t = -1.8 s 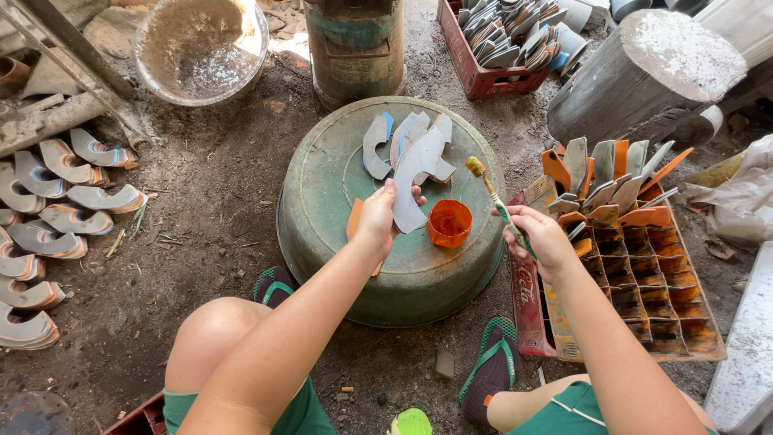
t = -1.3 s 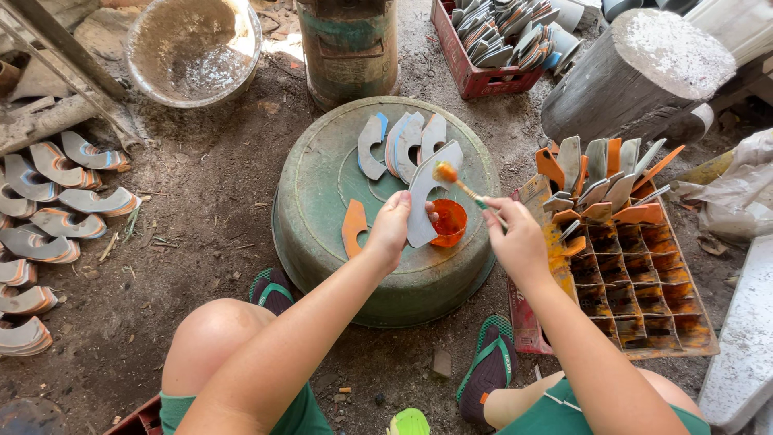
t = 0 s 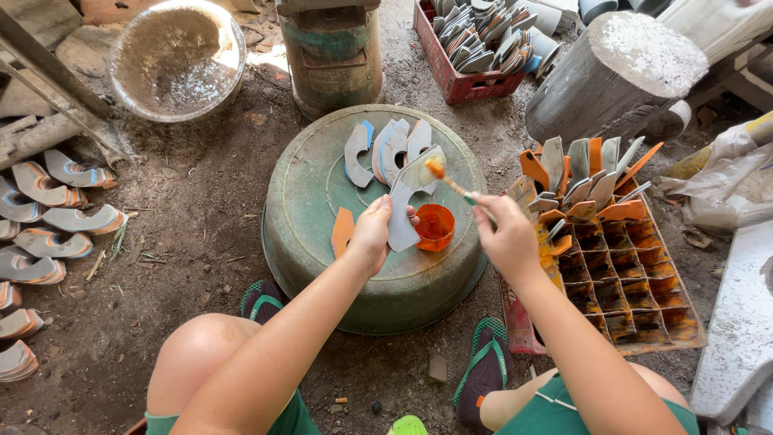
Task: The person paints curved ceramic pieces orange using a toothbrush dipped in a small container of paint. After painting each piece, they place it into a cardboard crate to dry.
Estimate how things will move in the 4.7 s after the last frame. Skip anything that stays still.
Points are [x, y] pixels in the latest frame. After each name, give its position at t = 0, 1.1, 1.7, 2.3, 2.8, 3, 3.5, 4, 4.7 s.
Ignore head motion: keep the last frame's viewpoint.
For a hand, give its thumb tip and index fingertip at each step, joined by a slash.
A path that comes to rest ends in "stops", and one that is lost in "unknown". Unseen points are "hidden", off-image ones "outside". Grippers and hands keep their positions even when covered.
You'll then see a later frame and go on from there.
paint-stained green toothbrush: [467, 196] [469, 200] [437, 211] [476, 192] [469, 199] [471, 198] [445, 215] [454, 203] [466, 200]
left hand: [385, 196]/[404, 199] [376, 194]/[396, 197] [382, 195]/[402, 199] [383, 197]/[404, 200] [393, 220]/[393, 199] [395, 222]/[399, 198] [389, 222]/[393, 201] [396, 228]/[399, 204] [400, 223]/[393, 173]
right hand: [476, 209]/[476, 195] [475, 213]/[476, 199] [458, 227]/[453, 211] [485, 208]/[485, 197] [479, 219]/[476, 205] [478, 213]/[479, 202] [466, 223]/[463, 210] [464, 222]/[464, 209] [476, 215]/[476, 205]

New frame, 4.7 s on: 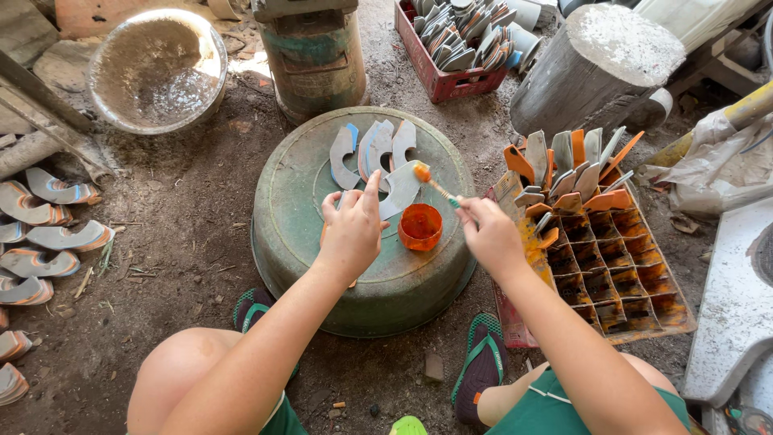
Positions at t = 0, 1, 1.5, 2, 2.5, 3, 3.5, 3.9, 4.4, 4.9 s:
paint-stained green toothbrush: [449, 197] [438, 200] [449, 198] [450, 199] [435, 208] [435, 208] [459, 188] [428, 204] stops
grey curved ceramic piece: [395, 199] [390, 202] [404, 209] [399, 203] [385, 199] [395, 204] [372, 188] [383, 193] [379, 190] [385, 193]
left hand: [384, 224]/[374, 174] [383, 233]/[361, 169] [390, 239]/[377, 170] [388, 231]/[367, 165] [381, 226]/[352, 166] [387, 233]/[374, 176] [358, 189]/[372, 194] [364, 195]/[383, 197] [358, 193]/[378, 192] [364, 195]/[383, 197]
right hand: [459, 211]/[459, 201] [456, 217]/[449, 200] [466, 210]/[461, 194] [462, 213]/[458, 198] [448, 223]/[447, 213] [452, 223]/[449, 210] [467, 205]/[466, 189] [443, 219]/[441, 206] [450, 219]/[448, 205] [452, 222]/[447, 205]

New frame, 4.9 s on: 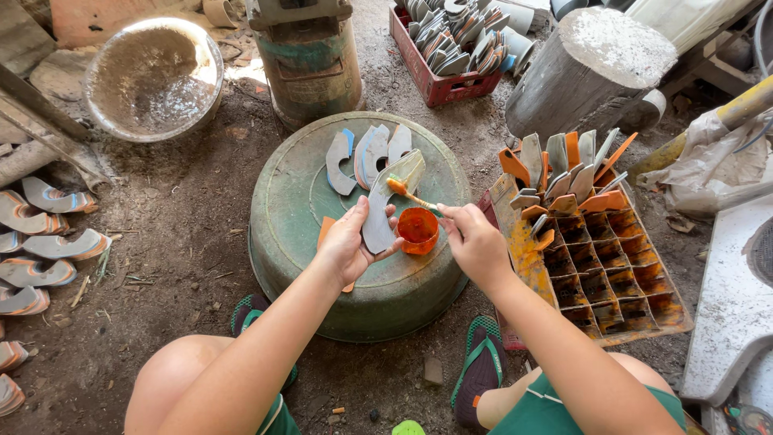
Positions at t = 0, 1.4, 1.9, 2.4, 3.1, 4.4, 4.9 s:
paint-stained green toothbrush: [429, 205] [434, 198] [430, 203] [406, 222] [445, 198] [425, 206] [431, 203]
grey curved ceramic piece: [382, 197] [377, 194] [377, 196] [377, 197] [375, 191] [376, 196] [367, 183]
left hand: [361, 199]/[380, 201] [354, 193]/[379, 199] [355, 192]/[378, 201] [343, 189]/[373, 205] [341, 189]/[368, 200] [336, 184]/[363, 203] [331, 184]/[356, 196]
right hand: [448, 225]/[443, 208] [448, 211]/[439, 206] [439, 217]/[439, 207] [426, 234]/[424, 220] [454, 212]/[453, 205] [435, 219]/[435, 209] [440, 219]/[439, 209]

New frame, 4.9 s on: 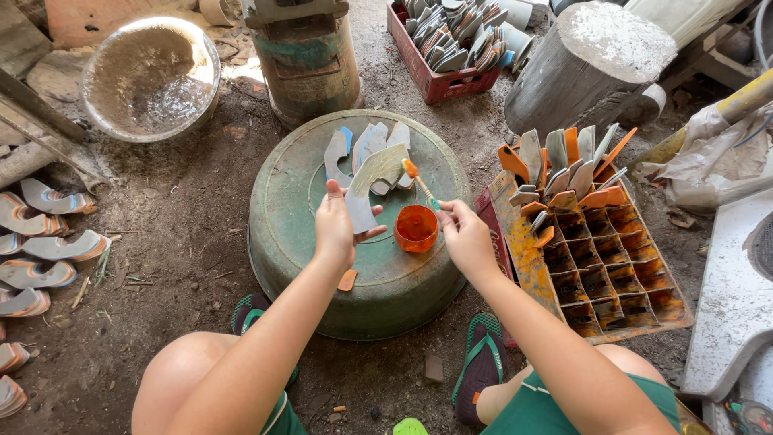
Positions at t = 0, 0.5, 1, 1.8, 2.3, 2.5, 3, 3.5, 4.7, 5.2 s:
paint-stained green toothbrush: [430, 198] [432, 185] [411, 203] [427, 207] [408, 224] [433, 197] [447, 189] [454, 179] [458, 177] [438, 198]
grey curved ceramic piece: [366, 179] [373, 180] [369, 186] [379, 183] [374, 183] [391, 184] [399, 180] [416, 161] [412, 172] [416, 225]
left hand: [329, 180]/[355, 192] [339, 183]/[363, 191] [330, 178]/[358, 195] [373, 231]/[359, 201] [370, 229]/[353, 199] [378, 229]/[367, 199] [406, 235]/[372, 170] [428, 234]/[408, 165] [377, 202]/[392, 161] [382, 246]/[402, 202]
right hand: [440, 214]/[439, 204] [437, 202]/[437, 193] [426, 215]/[417, 207] [448, 221]/[443, 207] [427, 237]/[423, 224] [449, 209]/[446, 196] [437, 208]/[436, 213] [428, 205]/[426, 197] [440, 209]/[440, 208] [436, 235]/[435, 231]

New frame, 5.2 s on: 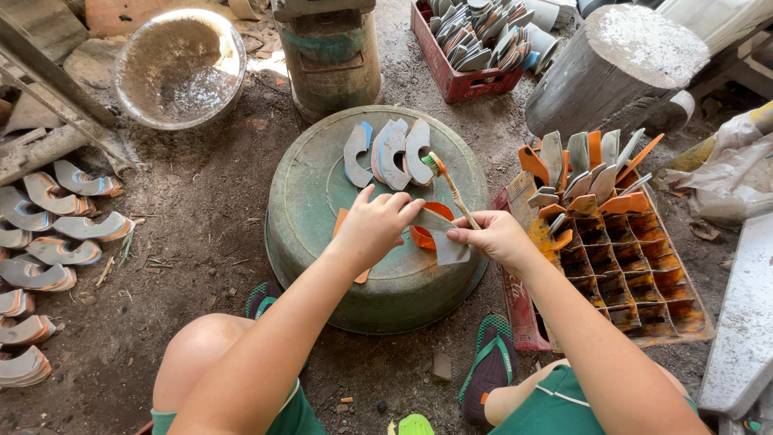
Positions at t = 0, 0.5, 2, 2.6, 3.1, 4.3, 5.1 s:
paint-stained green toothbrush: [457, 197] [454, 217] [431, 235] [445, 225] [474, 235] [421, 219] [451, 218]
grey curved ceramic piece: [434, 224] [379, 203] [395, 204] [395, 197] [394, 193] [407, 194] [397, 195]
left hand: [399, 243]/[421, 200] [363, 240]/[350, 213] [381, 232]/[370, 212] [382, 223]/[369, 206] [386, 223]/[369, 205] [390, 224]/[378, 206] [381, 221]/[370, 208]
right hand: [453, 234]/[451, 230] [468, 227]/[471, 219] [435, 251]/[442, 246] [461, 224]/[465, 225] [483, 246]/[479, 245] [427, 236]/[434, 232] [459, 231]/[464, 228]

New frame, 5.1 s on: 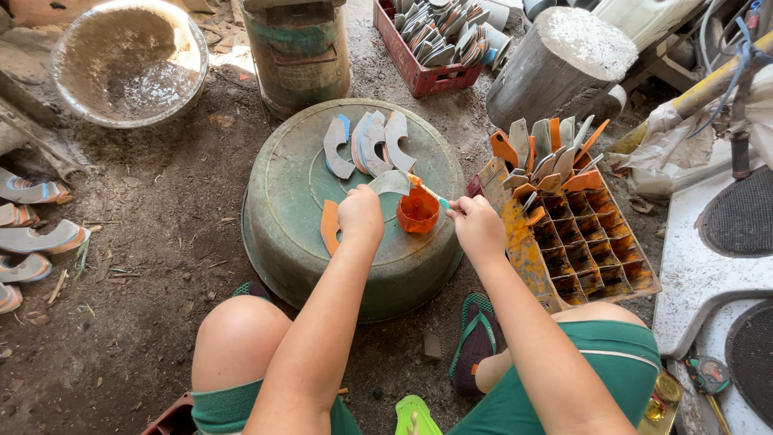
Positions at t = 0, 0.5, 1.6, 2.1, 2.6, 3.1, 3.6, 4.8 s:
paint-stained green toothbrush: [440, 199] [437, 202] [413, 199] [426, 193] [430, 205] [410, 201] [428, 198] [457, 200]
grey curved ceramic piece: [383, 182] [380, 179] [392, 179] [386, 178] [382, 178] [381, 176] [387, 214] [399, 224]
left hand: [368, 209]/[357, 196] [376, 214]/[355, 196] [389, 216]/[368, 195] [381, 215]/[363, 195] [381, 215]/[359, 193] [384, 218]/[349, 186] [375, 207]/[401, 213] [373, 221]/[406, 224]
right hand: [448, 211]/[452, 208] [447, 213]/[451, 212] [424, 214]/[428, 211] [432, 208]/[436, 205] [444, 216]/[448, 212] [423, 214]/[425, 208] [444, 191]/[443, 194] [476, 202]/[468, 195]

